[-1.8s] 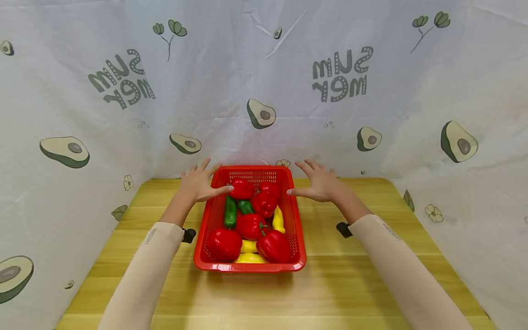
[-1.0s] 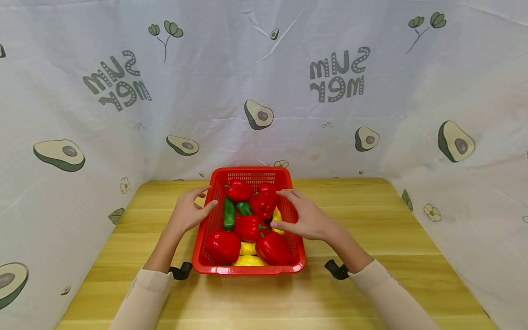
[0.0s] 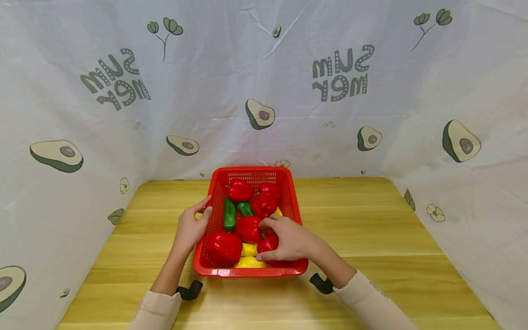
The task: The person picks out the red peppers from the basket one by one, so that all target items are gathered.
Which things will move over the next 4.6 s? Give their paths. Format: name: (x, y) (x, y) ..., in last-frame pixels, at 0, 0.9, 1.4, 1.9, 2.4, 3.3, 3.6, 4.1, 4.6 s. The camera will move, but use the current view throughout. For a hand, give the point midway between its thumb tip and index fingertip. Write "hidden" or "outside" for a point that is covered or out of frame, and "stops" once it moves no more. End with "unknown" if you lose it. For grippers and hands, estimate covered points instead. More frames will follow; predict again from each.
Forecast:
red bell pepper: (271, 246) (268, 238) (269, 231) (286, 206) (305, 188) (310, 195) stops
right hand: (266, 245) (270, 238) (277, 231) (298, 207) (319, 187) (325, 193) stops

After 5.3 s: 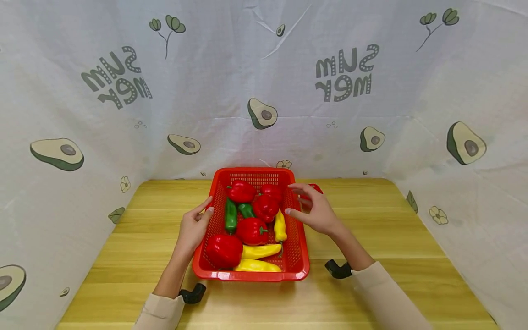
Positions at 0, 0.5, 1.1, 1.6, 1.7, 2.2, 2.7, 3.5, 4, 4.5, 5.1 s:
red bell pepper: (252, 232) (252, 232) (252, 232) (251, 231) (251, 231) (251, 231) (256, 232) (263, 222) (279, 205) (307, 192) (328, 184)
right hand: (297, 200) (278, 211) (266, 223) (259, 234) (259, 234) (258, 235) (259, 235) (268, 226) (286, 205) (314, 191) (338, 181)

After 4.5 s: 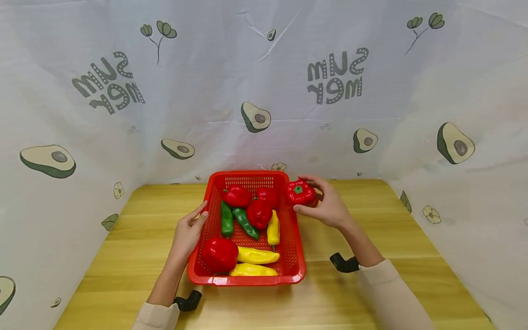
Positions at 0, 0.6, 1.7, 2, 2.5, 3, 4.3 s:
red bell pepper: (300, 193) (322, 185) (330, 196) stops
right hand: (308, 192) (332, 182) (343, 190) (343, 192) (342, 193) (342, 186) (264, 216)

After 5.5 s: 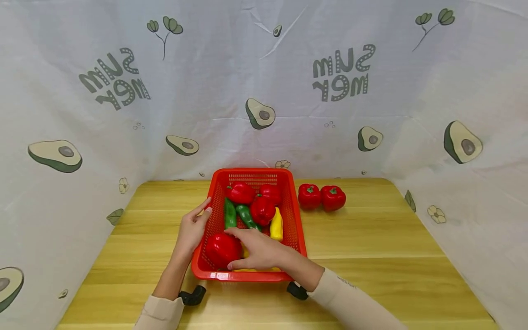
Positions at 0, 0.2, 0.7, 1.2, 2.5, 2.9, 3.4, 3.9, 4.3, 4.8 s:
red bell pepper: (224, 249) (223, 250) (230, 246) (242, 243) (283, 214) (299, 199) (329, 191) (334, 200) (324, 208) (316, 215)
right hand: (234, 251) (234, 253) (237, 251) (245, 245) (288, 217) (306, 201) (340, 189) (344, 198) (333, 207) (327, 214)

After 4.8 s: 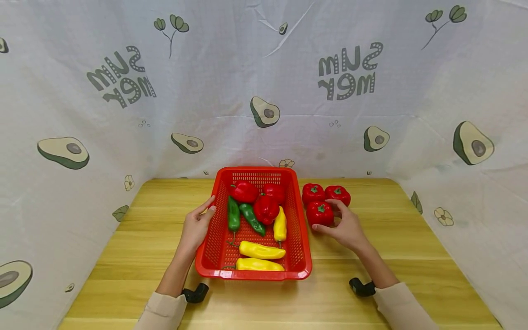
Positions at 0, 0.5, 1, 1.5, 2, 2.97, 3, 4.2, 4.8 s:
right hand: (331, 214) (329, 216) (332, 216) (338, 199) (312, 187) (273, 195) (272, 195) (264, 212) (266, 213)

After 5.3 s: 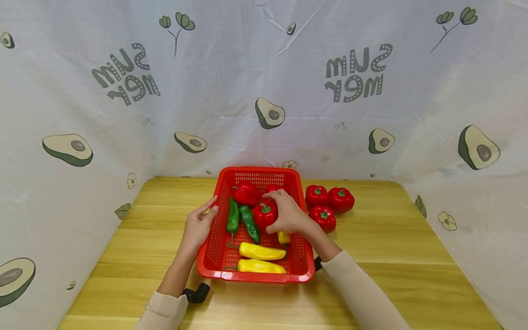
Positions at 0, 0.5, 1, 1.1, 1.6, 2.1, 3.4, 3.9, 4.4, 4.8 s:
red bell pepper: (265, 214) (265, 214) (276, 205) (279, 203) (311, 201) (338, 201) (349, 223) stops
right hand: (274, 215) (269, 216) (282, 205) (285, 204) (317, 201) (344, 200) (361, 222) (361, 221) (365, 202) (346, 188)

